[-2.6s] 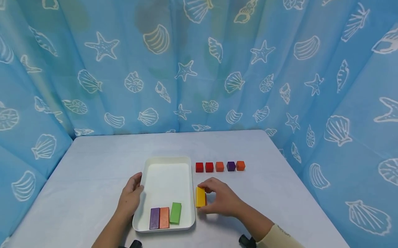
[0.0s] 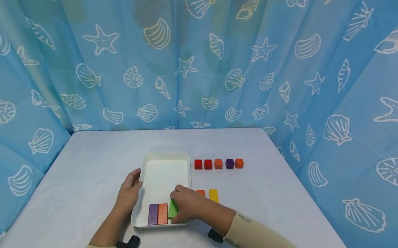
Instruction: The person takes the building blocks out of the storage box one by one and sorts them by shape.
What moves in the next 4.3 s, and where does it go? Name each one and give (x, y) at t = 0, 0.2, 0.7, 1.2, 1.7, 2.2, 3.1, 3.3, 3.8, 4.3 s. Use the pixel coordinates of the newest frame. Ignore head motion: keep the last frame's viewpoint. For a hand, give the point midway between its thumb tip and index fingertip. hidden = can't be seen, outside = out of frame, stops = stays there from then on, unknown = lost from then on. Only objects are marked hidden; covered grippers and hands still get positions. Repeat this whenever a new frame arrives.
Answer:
green rectangular block: (173, 209) (173, 208) (178, 201) (215, 195) (228, 198) stops
right hand: (175, 208) (174, 209) (179, 200) (213, 193) (226, 196) (225, 195) (222, 190) (213, 191) (177, 198) (168, 208)

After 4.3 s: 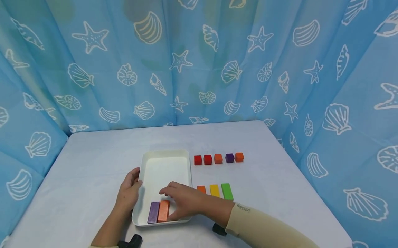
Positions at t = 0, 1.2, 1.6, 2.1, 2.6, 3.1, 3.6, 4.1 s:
orange rectangular block: (164, 211) (157, 207) (156, 206) (158, 207) (196, 195) (235, 186) (239, 192) (239, 191)
right hand: (168, 205) (161, 206) (161, 205) (162, 204) (198, 192) (234, 184) (239, 190) (239, 189)

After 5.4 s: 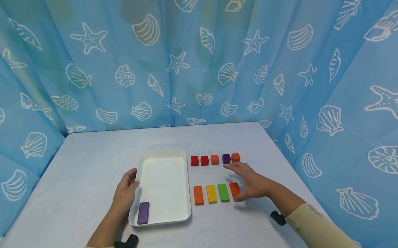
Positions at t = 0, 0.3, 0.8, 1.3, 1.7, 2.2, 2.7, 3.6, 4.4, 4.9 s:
purple rectangular block: (144, 213) (144, 213) (144, 213) (144, 213) (143, 212) (139, 211) (139, 210) (172, 199) (238, 183) (247, 189)
right hand: (229, 180) (209, 180) (166, 189) (153, 207) (150, 204) (149, 204) (144, 208) (176, 197) (237, 182) (247, 188)

